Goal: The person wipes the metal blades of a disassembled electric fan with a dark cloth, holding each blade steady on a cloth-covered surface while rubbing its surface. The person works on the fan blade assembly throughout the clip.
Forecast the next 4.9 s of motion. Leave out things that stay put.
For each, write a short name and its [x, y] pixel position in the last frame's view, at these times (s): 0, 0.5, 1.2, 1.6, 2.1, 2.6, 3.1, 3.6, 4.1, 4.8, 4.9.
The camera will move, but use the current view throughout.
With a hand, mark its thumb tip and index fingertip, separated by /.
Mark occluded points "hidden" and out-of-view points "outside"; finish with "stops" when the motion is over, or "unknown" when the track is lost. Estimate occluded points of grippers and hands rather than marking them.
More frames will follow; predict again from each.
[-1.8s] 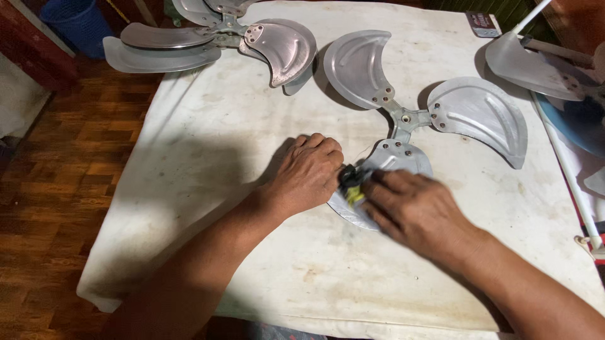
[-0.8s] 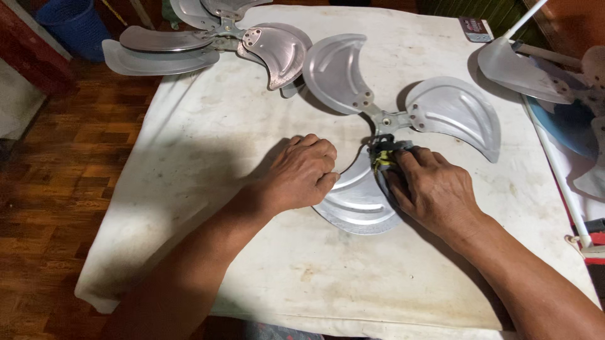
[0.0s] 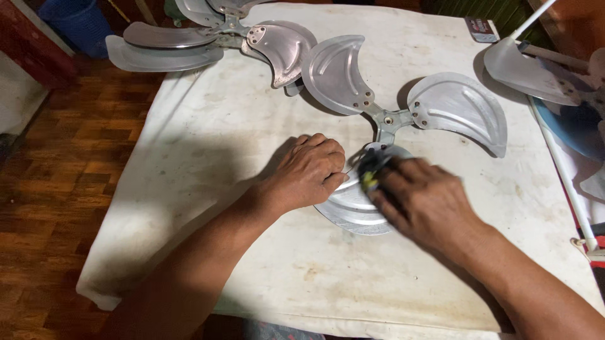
three-blade silver metal fan assembly: [389, 120] [387, 120] [387, 120] [387, 120] [383, 118] [375, 116] stops
dark gray cloth with yellow markings: [372, 172] [388, 158] [354, 183] [360, 172] [360, 157] [347, 178] [347, 191] [337, 206] [340, 204] [349, 198] [372, 168]
left hand: [341, 178]/[336, 174] [343, 178]/[335, 175] [338, 179]/[334, 170] [339, 178]/[334, 173] [340, 182]/[326, 176] [334, 181]/[324, 173] [331, 177]/[325, 174] [334, 179]/[326, 171] [335, 179]/[327, 172] stops
right hand: [377, 195]/[383, 178] [388, 179]/[399, 170] [363, 206]/[369, 184] [372, 194]/[374, 176] [366, 177]/[371, 159] [361, 203]/[362, 186] [357, 217]/[362, 199] [351, 229]/[359, 214] [355, 230]/[358, 210] [360, 219]/[364, 206] [380, 192]/[385, 177]

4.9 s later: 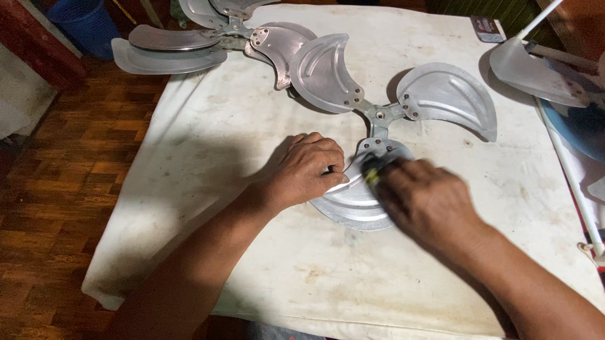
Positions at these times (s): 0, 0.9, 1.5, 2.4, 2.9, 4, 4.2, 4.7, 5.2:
dark gray cloth with yellow markings: [375, 170] [351, 201] [351, 202] [394, 160] [386, 164] [389, 175] [387, 173] [361, 198] [374, 171]
left hand: [340, 178]/[335, 175] [339, 174]/[339, 174] [331, 180]/[336, 177] [337, 177]/[339, 178] [339, 178]/[341, 178] [347, 188]/[349, 188] [351, 187]/[352, 187] [335, 187]/[336, 186] [334, 188]/[335, 184]
right hand: [383, 194]/[388, 179] [367, 226]/[370, 206] [368, 223]/[371, 206] [395, 187]/[409, 179] [394, 183]/[400, 165] [400, 189]/[403, 172] [397, 190]/[401, 172] [378, 218]/[377, 201] [380, 193]/[386, 173]

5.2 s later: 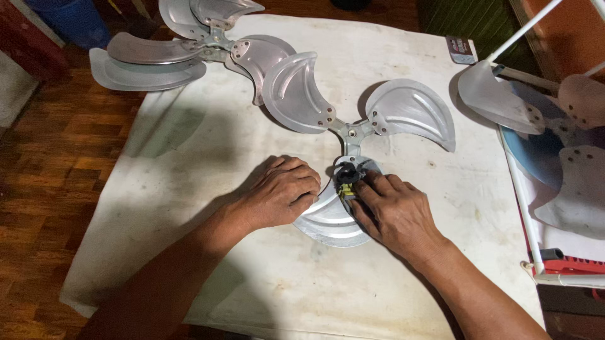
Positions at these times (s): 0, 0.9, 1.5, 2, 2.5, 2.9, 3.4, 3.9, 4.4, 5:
dark gray cloth with yellow markings: [349, 182] [347, 184] [350, 184] [345, 193] [361, 167] [351, 189] [328, 218] [323, 223] [329, 216] [329, 221]
right hand: [354, 204]/[360, 185] [350, 209]/[358, 196] [355, 208]/[362, 189] [352, 216]/[358, 199] [366, 188]/[373, 173] [358, 212]/[368, 204] [341, 241]/[342, 219] [339, 249]/[340, 229] [341, 239]/[345, 224] [341, 246]/[344, 228]

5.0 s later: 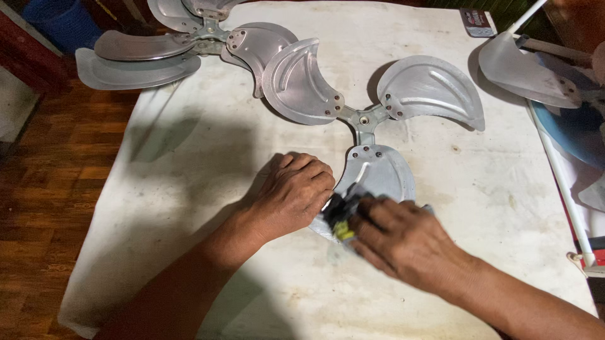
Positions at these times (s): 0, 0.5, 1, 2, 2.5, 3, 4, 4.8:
dark gray cloth with yellow markings: [343, 218] [382, 175] [393, 171] [391, 168] [390, 171] [385, 173] [343, 230] [413, 156]
left hand: [327, 194]/[326, 190] [328, 193]/[326, 189] [331, 193]/[330, 189] [331, 192]/[331, 189] [329, 193]/[330, 189] [330, 192]/[331, 188] [329, 194]/[330, 191] [349, 227]/[351, 207]
right hand: [358, 245]/[361, 225] [383, 204]/[394, 191] [391, 201]/[407, 190] [398, 195]/[410, 180] [393, 199]/[407, 187] [392, 201]/[402, 186] [361, 256]/[362, 234] [419, 184]/[428, 160]

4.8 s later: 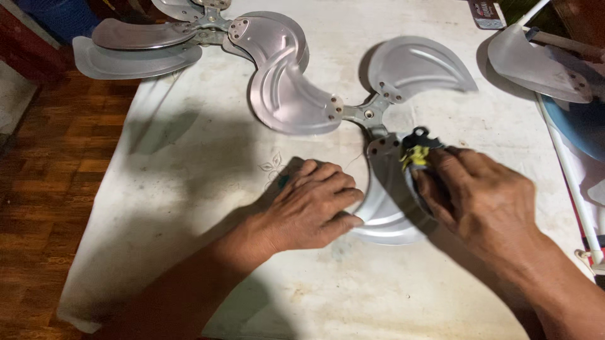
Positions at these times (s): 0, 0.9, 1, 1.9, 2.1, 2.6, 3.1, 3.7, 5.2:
dark gray cloth with yellow markings: [418, 152] [406, 161] [396, 167] [364, 194] [385, 168] [384, 165] [385, 160] [385, 159] [336, 206]
left hand: [351, 224]/[354, 203] [327, 176]/[320, 153] [328, 177]/[326, 156] [330, 184]/[336, 159] [333, 189]/[338, 162] [335, 185]/[339, 162] [329, 179]/[339, 161] [323, 179]/[341, 162] [318, 182]/[336, 164]
right hand: [423, 181]/[434, 156] [411, 188]/[423, 166] [402, 194]/[413, 173] [374, 218]/[377, 202] [392, 192]/[401, 177] [392, 186]/[395, 164] [391, 179]/[397, 162] [391, 183]/[403, 168] [351, 228]/[351, 207]

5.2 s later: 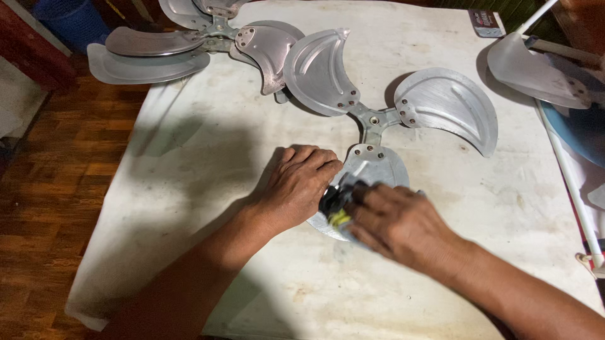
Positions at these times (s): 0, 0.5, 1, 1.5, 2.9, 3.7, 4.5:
dark gray cloth with yellow markings: [338, 208] [331, 215] [343, 200] [365, 167] [392, 154] [385, 163] [342, 211]
left hand: [321, 184]/[339, 167] [321, 181]/[338, 166] [318, 180]/[338, 165] [329, 175]/[341, 161] [336, 188]/[331, 175] [328, 195]/[327, 190] [324, 190]/[327, 188]
right hand: [353, 229]/[353, 209] [347, 242]/[346, 217] [354, 226]/[357, 205] [370, 190]/[377, 173] [399, 173]/[407, 155] [385, 189]/[396, 176] [358, 234]/[360, 214]

